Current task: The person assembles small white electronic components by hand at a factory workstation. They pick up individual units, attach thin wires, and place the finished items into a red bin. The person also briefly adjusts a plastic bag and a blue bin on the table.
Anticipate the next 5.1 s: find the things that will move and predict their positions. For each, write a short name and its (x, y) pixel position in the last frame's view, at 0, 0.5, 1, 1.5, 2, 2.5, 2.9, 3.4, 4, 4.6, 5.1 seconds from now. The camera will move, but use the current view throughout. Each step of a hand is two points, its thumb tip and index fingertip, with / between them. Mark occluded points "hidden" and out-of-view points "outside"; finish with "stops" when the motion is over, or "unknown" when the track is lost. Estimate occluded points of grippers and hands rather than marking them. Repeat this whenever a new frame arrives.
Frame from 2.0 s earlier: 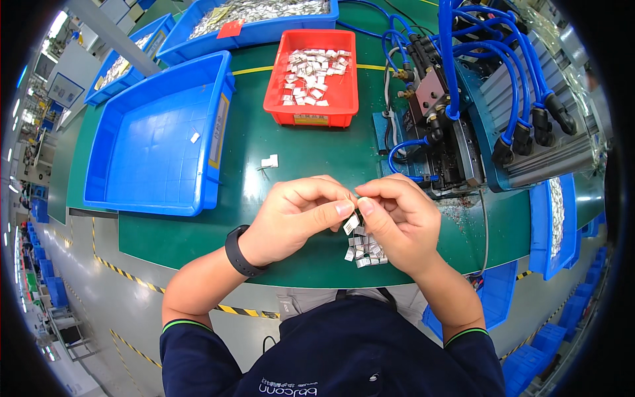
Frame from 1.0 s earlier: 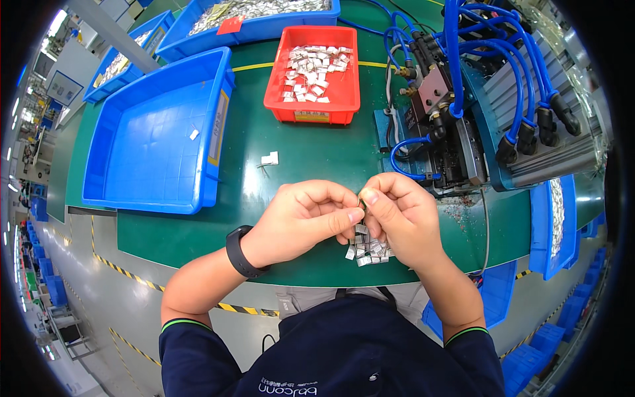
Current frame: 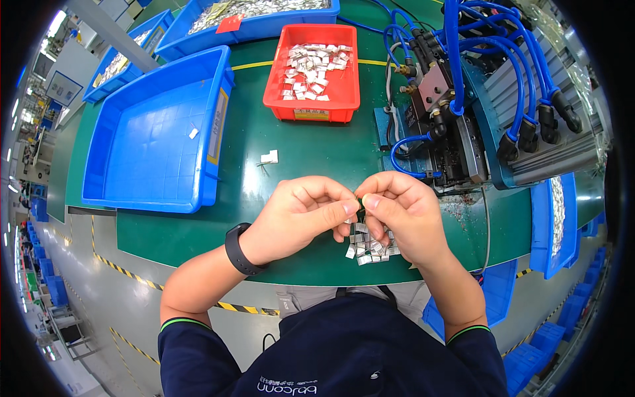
red plastic bin: (314, 72) (314, 72) (314, 72) (314, 72) (314, 72) (314, 72) (314, 72) (314, 72) (323, 99) (321, 126) (321, 126)
small white component with wire leads: (265, 159) hidden hidden hidden hidden (334, 153) (347, 184) hidden hidden hidden hidden
left hand: (348, 207)/(352, 208) (326, 88)/(320, 78) (262, 181)/(276, 155) (287, 177)/(294, 157) (277, 204)/(290, 186) (334, 156)/(340, 133) (341, 182)/(345, 174) (321, 184)/(319, 174) (184, 179)/(176, 175) (198, 188)/(190, 186) (202, 193)/(196, 189)
right hand: (370, 195)/(361, 195) (358, 209)/(359, 193) (357, 206)/(358, 194) (356, 208)/(357, 196) (355, 212)/(357, 198) (358, 205)/(360, 189) (359, 193)/(355, 186) (343, 180)/(343, 159) (328, 170)/(337, 152) (280, 24)/(298, 24) (277, 41)/(295, 40)

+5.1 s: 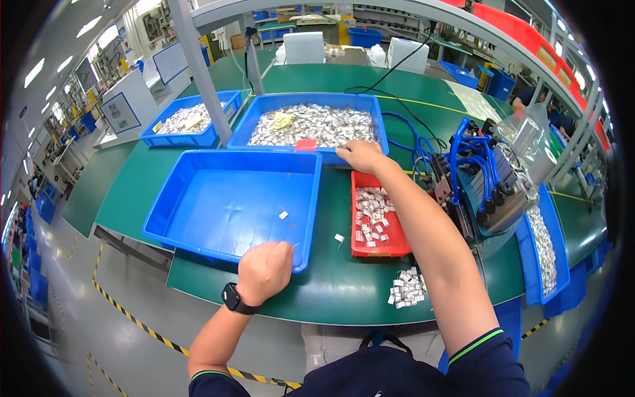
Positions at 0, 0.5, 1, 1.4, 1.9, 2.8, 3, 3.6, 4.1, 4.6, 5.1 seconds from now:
red paper tag: (306, 145) (306, 145) (302, 144) (298, 141) (250, 126) (245, 121) stops
left hand: (285, 253)/(286, 248) (325, 281)/(328, 275) (306, 272)/(310, 264) (308, 277)/(314, 266) (315, 282)/(318, 266) (320, 288)/(322, 269) (317, 281)/(319, 268) (342, 296)/(340, 291) (365, 295)/(360, 282) (339, 253)/(343, 234) (350, 272)/(362, 253)
right hand: (337, 150)/(346, 150) (385, 261)/(386, 244) (305, 146)/(309, 141) (297, 142)/(304, 143) (248, 126)/(255, 130) (243, 111)/(261, 108) (246, 104)/(246, 98) outside (391, 308)/(386, 288) (393, 264)/(395, 266) (399, 263)/(402, 261)

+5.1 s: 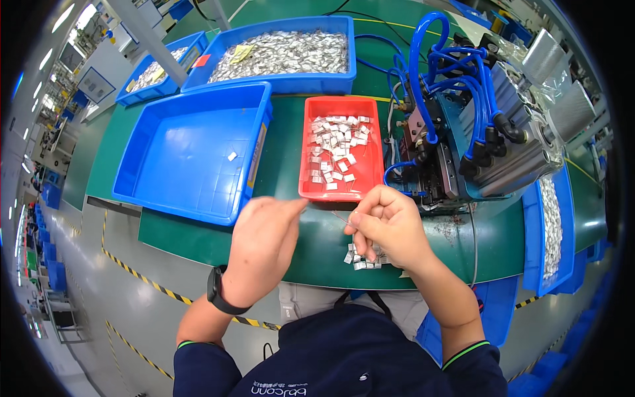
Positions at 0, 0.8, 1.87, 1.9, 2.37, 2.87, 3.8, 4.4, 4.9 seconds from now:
small white component with wire leads: hidden (335, 202) (346, 206) (346, 206) (343, 210) (346, 211) (362, 203) stops
left hand: (289, 224)/(299, 202) (330, 201)/(329, 191) (340, 215)/(336, 205) (340, 215)/(336, 206) (344, 219)/(341, 209) (341, 214)/(348, 215) (341, 210)/(347, 202) stops
right hand: (355, 217)/(360, 215) (360, 207)/(362, 187) (358, 199)/(353, 199) (358, 199)/(353, 199) (358, 202)/(353, 199) (355, 205)/(350, 200) (361, 213)/(371, 193) (362, 212)/(366, 198) (363, 215)/(377, 197)

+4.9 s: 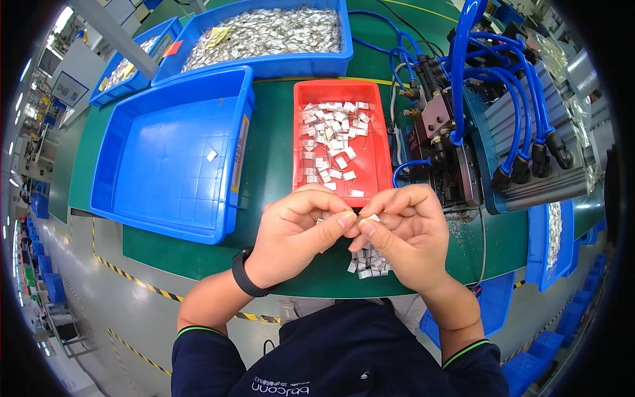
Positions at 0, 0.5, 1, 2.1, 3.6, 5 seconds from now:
small white component with wire leads: (371, 219) (368, 220) (371, 217) (369, 224) (418, 245) (442, 251)
left hand: (346, 220)/(349, 213) (345, 219)/(347, 214) (345, 221)/(346, 213) (345, 223)/(350, 220) (410, 245)/(411, 239) (434, 240)/(435, 240)
right hand: (372, 227)/(389, 206) (373, 223)/(380, 203) (371, 223)/(387, 202) (367, 232)/(384, 214) (425, 245)/(411, 252) (449, 246)/(443, 255)

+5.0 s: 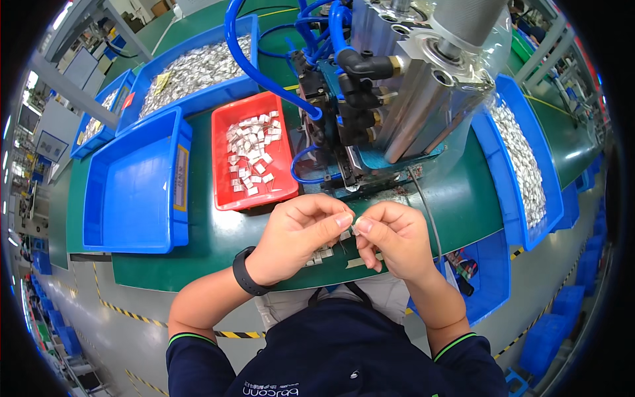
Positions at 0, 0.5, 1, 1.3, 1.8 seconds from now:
small white component with wire leads: (357, 227) (390, 203) (388, 185) stops
left hand: (342, 218)/(347, 218) (315, 229)/(312, 221) (323, 227)/(321, 223) (326, 228)/(324, 224) (321, 229)/(317, 225)
right hand: (362, 221)/(362, 232) (394, 194)/(399, 205) (391, 181)/(395, 193) stops

